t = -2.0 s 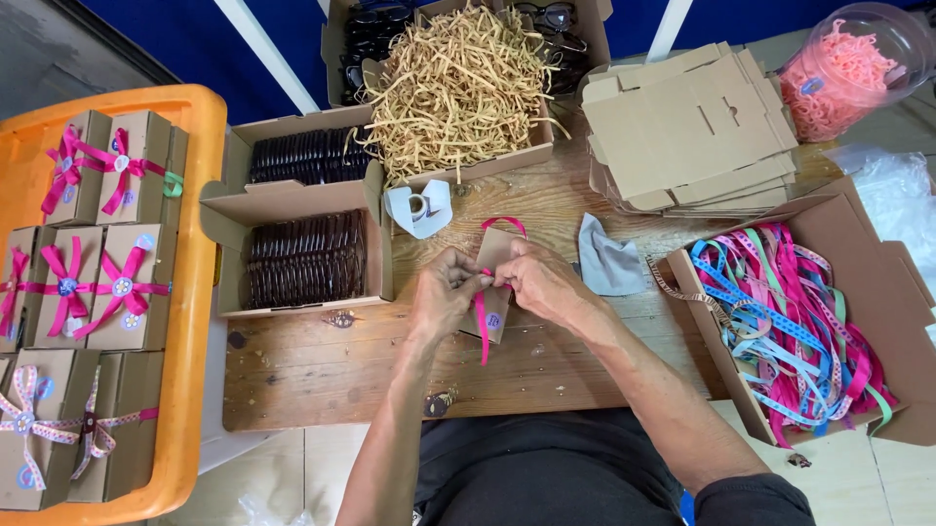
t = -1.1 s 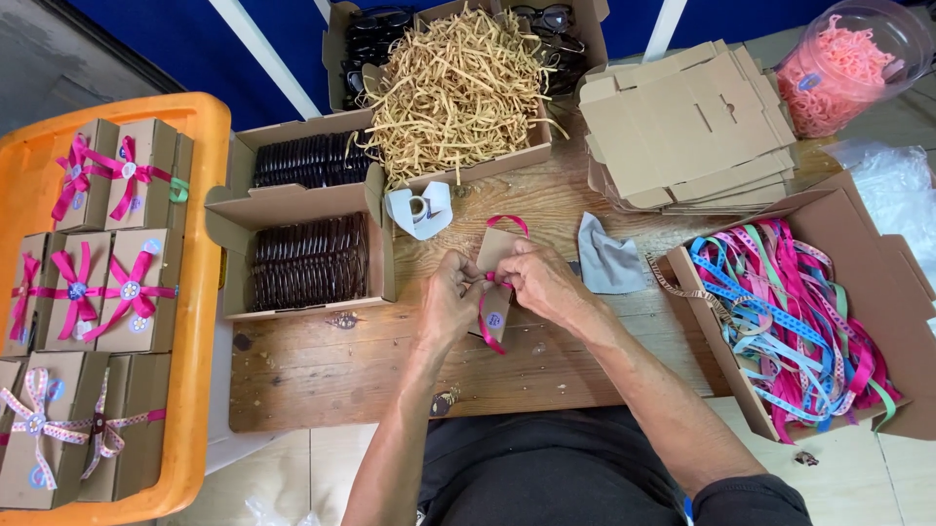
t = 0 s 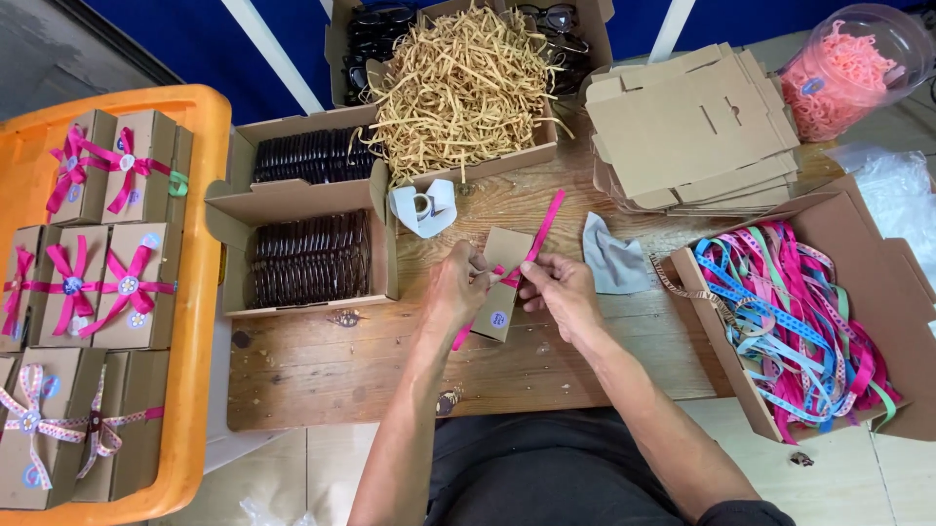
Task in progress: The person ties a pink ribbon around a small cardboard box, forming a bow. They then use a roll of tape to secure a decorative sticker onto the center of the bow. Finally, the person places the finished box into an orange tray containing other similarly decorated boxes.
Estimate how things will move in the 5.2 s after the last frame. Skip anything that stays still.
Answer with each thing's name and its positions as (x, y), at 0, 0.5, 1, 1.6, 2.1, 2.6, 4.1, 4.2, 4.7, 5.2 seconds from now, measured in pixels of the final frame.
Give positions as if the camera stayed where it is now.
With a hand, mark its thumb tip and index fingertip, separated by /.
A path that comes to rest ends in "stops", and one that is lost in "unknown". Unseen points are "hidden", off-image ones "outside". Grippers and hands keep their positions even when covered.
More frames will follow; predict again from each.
pink ribbon: (507, 275) (502, 269) (500, 271) (500, 268) (485, 264) (482, 265) (492, 270) (493, 270) (499, 273) (493, 285)
left hand: (497, 281)/(490, 272) (498, 280)/(487, 271) (491, 283)/(485, 271) (490, 278)/(483, 267) (488, 282)/(479, 268) (488, 284)/(475, 269) (497, 291)/(496, 285) (496, 292)/(493, 286) (494, 296)/(492, 292) (471, 311)/(468, 306)
right hand: (523, 263)/(524, 261) (504, 264)/(507, 266) (503, 268)/(508, 278) (503, 282)/(500, 283) (495, 269)/(488, 266) (495, 274)/(491, 275) (496, 286)/(503, 296) (500, 280)/(507, 292) (512, 277)/(513, 287) (516, 275)/(508, 272)

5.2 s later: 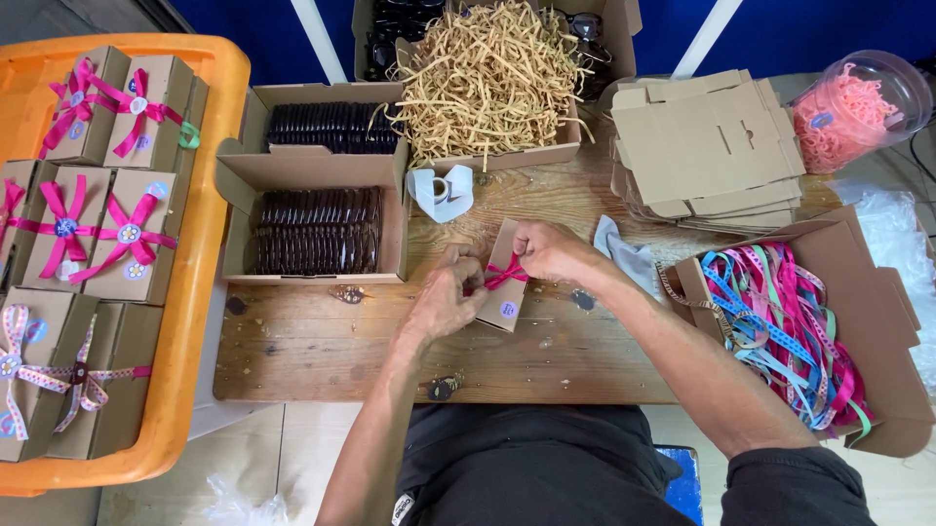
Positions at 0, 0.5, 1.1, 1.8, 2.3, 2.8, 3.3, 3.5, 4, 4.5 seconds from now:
left hand: (482, 297)/(479, 292) (494, 293)/(469, 267) (485, 277)/(467, 270) (482, 266)/(477, 265) (480, 268)/(475, 269) (471, 262)/(466, 260) (463, 244)/(448, 235) (459, 264)/(445, 264) (487, 275)/(481, 271) (489, 274)/(489, 273)
right hand: (529, 266)/(521, 262) (526, 255)/(537, 238) (512, 265)/(527, 266) stops

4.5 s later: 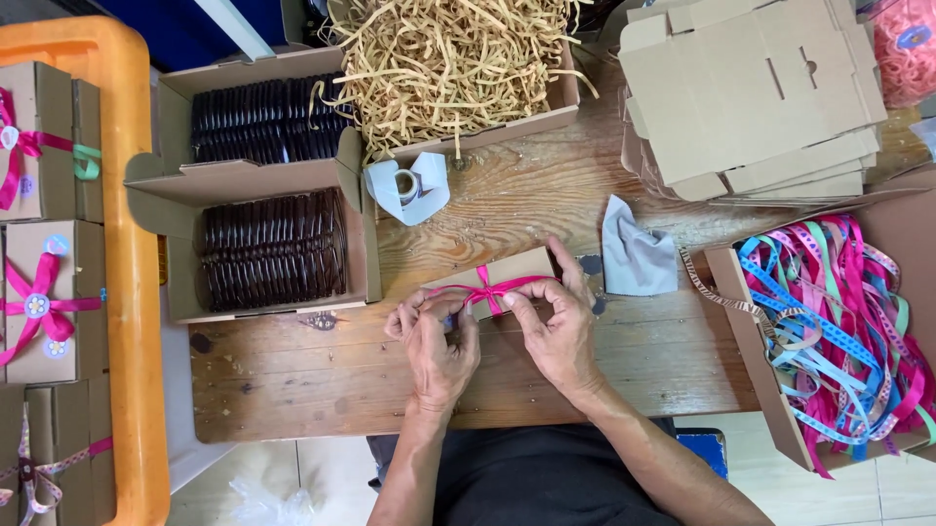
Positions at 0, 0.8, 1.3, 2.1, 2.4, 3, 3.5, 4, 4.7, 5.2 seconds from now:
small cardboard box: (490, 286) (489, 288) (489, 290) (482, 291) (485, 288) (486, 289) (484, 291) (486, 294) (474, 300) (475, 296)
pink ribbon: (488, 291) (487, 292) (489, 294) (481, 293) (483, 288) (481, 291) (483, 289) (481, 293) (469, 299) (468, 290)
left hand: (466, 305)/(465, 307) (462, 309)/(452, 301) (460, 310)/(444, 303) (481, 296)/(467, 279) (480, 289)/(479, 280) (475, 285)/(480, 279) (486, 296)/(481, 281) (478, 300)/(476, 288) (454, 296)/(453, 274) (457, 279)/(457, 266)
right hand: (508, 294)/(517, 294) (512, 293)/(512, 293) (520, 294)/(523, 295) (501, 271)/(519, 251) (491, 266)/(520, 243) (497, 266)/(505, 242) (494, 255)/(504, 263) (527, 237)/(536, 232) (475, 323)/(467, 317) (475, 322)/(466, 309)

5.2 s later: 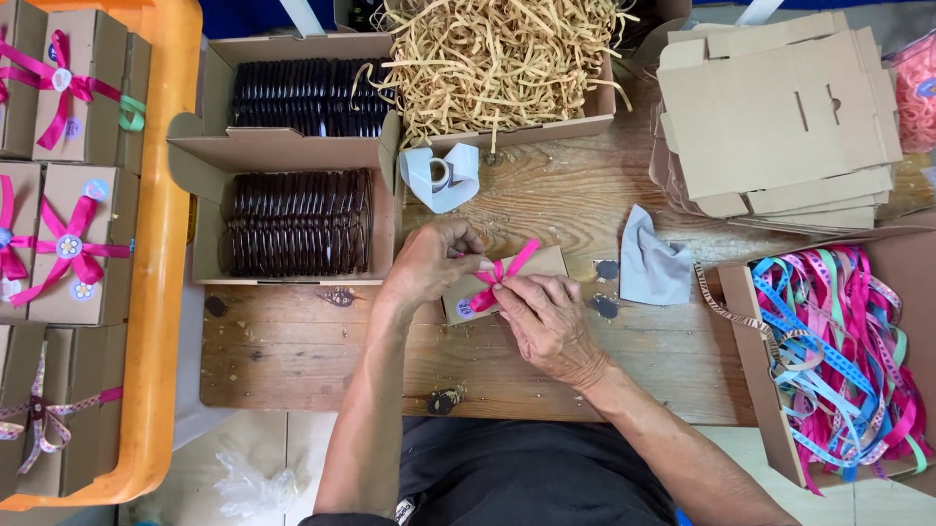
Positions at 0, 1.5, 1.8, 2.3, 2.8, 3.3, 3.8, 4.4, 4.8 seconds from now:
left hand: (485, 267)/(486, 254) (511, 325)/(504, 293) (514, 326)/(503, 296) (513, 327)/(509, 289) (511, 327)/(509, 290) (505, 330)/(505, 293) stops
right hand: (503, 307)/(496, 294) (518, 314)/(509, 288) (512, 316)/(507, 285) (532, 272)/(526, 247) (507, 279)/(504, 274) (504, 282)/(511, 280) (505, 285)/(516, 282) (504, 274)/(527, 278) (510, 277)/(508, 277)

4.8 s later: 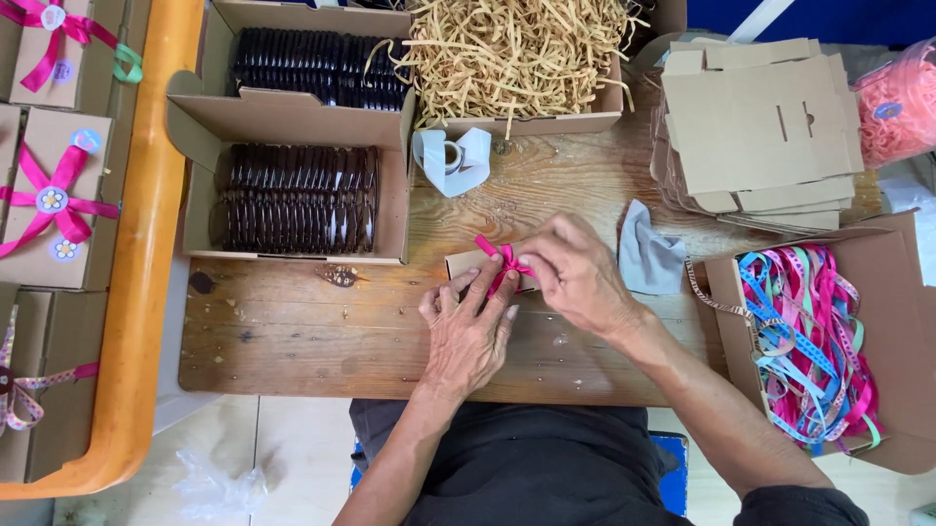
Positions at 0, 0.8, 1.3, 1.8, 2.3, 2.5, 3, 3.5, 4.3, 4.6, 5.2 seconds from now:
small cardboard box: (503, 269) (502, 270) (504, 271) (503, 270) (513, 269) (521, 264) (519, 267) (521, 249) (522, 237) stops
pink ribbon: (507, 262) (503, 267) (509, 264) (511, 261) (526, 266) (531, 259) (529, 260) (533, 244) (541, 226) stops
sticker roll with white backing: (450, 159) (450, 159) (450, 159) (450, 159) (450, 159) (450, 159) (450, 159) (450, 159) (454, 152) (460, 149) (482, 157)
left hand: (513, 308)/(516, 275) (492, 290)/(473, 261) (492, 277)/(475, 260) (491, 289)/(492, 284) (480, 285)/(470, 264) (520, 300)/(539, 276) (526, 306)/(531, 274) (505, 278)/(533, 256) (445, 179)/(453, 157) (437, 176)/(450, 153) (474, 160)/(458, 142)
right hand: (525, 256)/(522, 256) (511, 261)/(509, 254) (515, 261)/(514, 257) (517, 259)/(513, 256) (550, 241)/(540, 240) (541, 286)/(537, 274) (532, 305)/(532, 275) (557, 277)/(538, 261) (520, 170)/(519, 170) (500, 161)/(498, 160) (494, 149)/(493, 126)

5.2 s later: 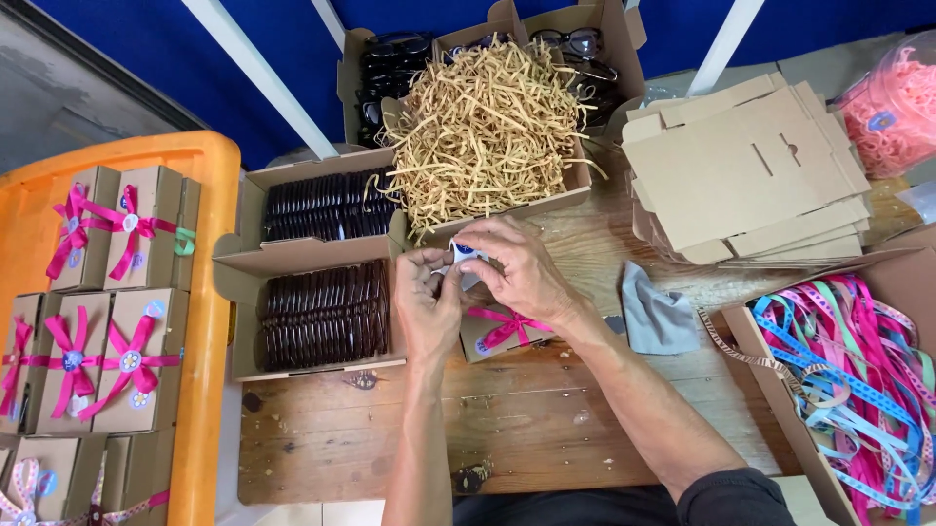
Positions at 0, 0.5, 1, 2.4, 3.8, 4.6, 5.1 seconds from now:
round blue sticker: (464, 248) (467, 255) hidden (502, 232) (543, 393) (524, 402) (536, 387)
left hand: (453, 266)/(436, 254) (461, 274)/(446, 269) (470, 279)/(456, 275) (451, 267)/(455, 262) (535, 388)/(527, 354) (508, 412)/(493, 394) (498, 407)/(507, 380)
right hand: (460, 260)/(455, 241) (469, 263)/(465, 251) (473, 264)/(468, 259) (511, 223)/(500, 217) (531, 387)/(474, 329) (550, 389)/(538, 371) (551, 384)/(558, 360)

